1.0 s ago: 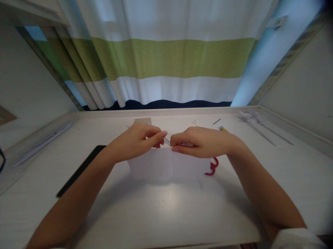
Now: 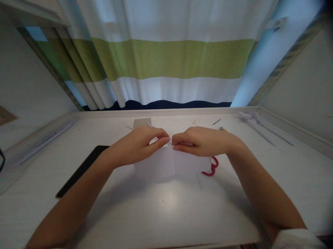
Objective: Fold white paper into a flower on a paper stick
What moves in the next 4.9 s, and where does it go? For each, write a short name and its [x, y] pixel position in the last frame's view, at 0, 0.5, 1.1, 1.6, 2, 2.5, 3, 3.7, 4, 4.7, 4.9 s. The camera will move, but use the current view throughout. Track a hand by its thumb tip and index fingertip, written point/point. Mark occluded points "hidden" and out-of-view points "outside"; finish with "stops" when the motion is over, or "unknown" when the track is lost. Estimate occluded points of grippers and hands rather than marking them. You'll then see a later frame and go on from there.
left hand: [169, 141]/[170, 143] [170, 146]/[168, 153] [169, 143]/[167, 152] [169, 141]/[167, 151] [168, 138]/[169, 146] [168, 136]/[170, 143] [168, 140]/[166, 149] [166, 134]/[168, 140] [165, 134]/[167, 140] [165, 140]/[164, 149] [165, 138]/[165, 146]
right hand: [177, 149]/[179, 153] [175, 147]/[175, 151] [175, 144]/[176, 150] [175, 142]/[173, 148] [174, 138]/[172, 145] [173, 136]/[171, 143] [172, 141]/[172, 149] [171, 134]/[171, 143] [170, 135]/[170, 143] [170, 141]/[169, 148] [170, 138]/[171, 146]

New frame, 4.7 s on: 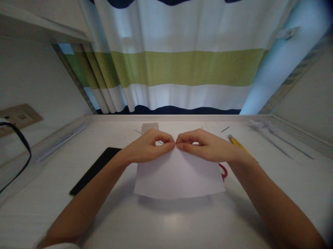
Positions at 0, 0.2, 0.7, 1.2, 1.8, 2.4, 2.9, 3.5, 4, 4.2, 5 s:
white paper sheet: [177, 174] [177, 174] [176, 170] [175, 167] [168, 185] [164, 197] [167, 195] [168, 194] [166, 195] [166, 194] [164, 193]
left hand: [174, 145]/[172, 154] [175, 143]/[174, 151] [174, 138]/[176, 145] [174, 136]/[175, 144] [168, 163]/[162, 170] [166, 203]/[164, 178] unknown
right hand: [179, 146]/[178, 154] [180, 144]/[180, 152] [179, 139]/[177, 147] [178, 138]/[176, 145] [176, 163]/[173, 161] [176, 199]/[168, 179] [176, 199]/[169, 177] [177, 198]/[171, 177] [177, 199]/[172, 176] [179, 193]/[177, 171] unknown

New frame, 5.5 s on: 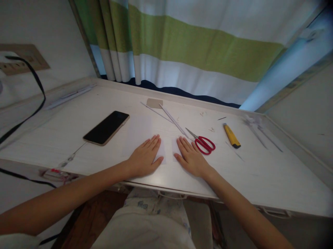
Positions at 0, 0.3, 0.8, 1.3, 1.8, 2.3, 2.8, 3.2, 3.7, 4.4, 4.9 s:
white paper sheet: [160, 151] [162, 152] [163, 159] stops
left hand: [163, 158]/[161, 141] [163, 158]/[163, 141] [162, 156]/[168, 150] [163, 156]/[168, 151] [163, 157]/[168, 151] [163, 157]/[168, 152] [162, 156]/[168, 152] [162, 157]/[168, 152] [163, 158]/[167, 151] [167, 167]/[162, 143] [167, 165]/[162, 143]
right hand: [175, 155]/[177, 140] [175, 155]/[175, 141] [175, 155]/[177, 148] [175, 155]/[175, 150] [178, 151]/[179, 151] stops

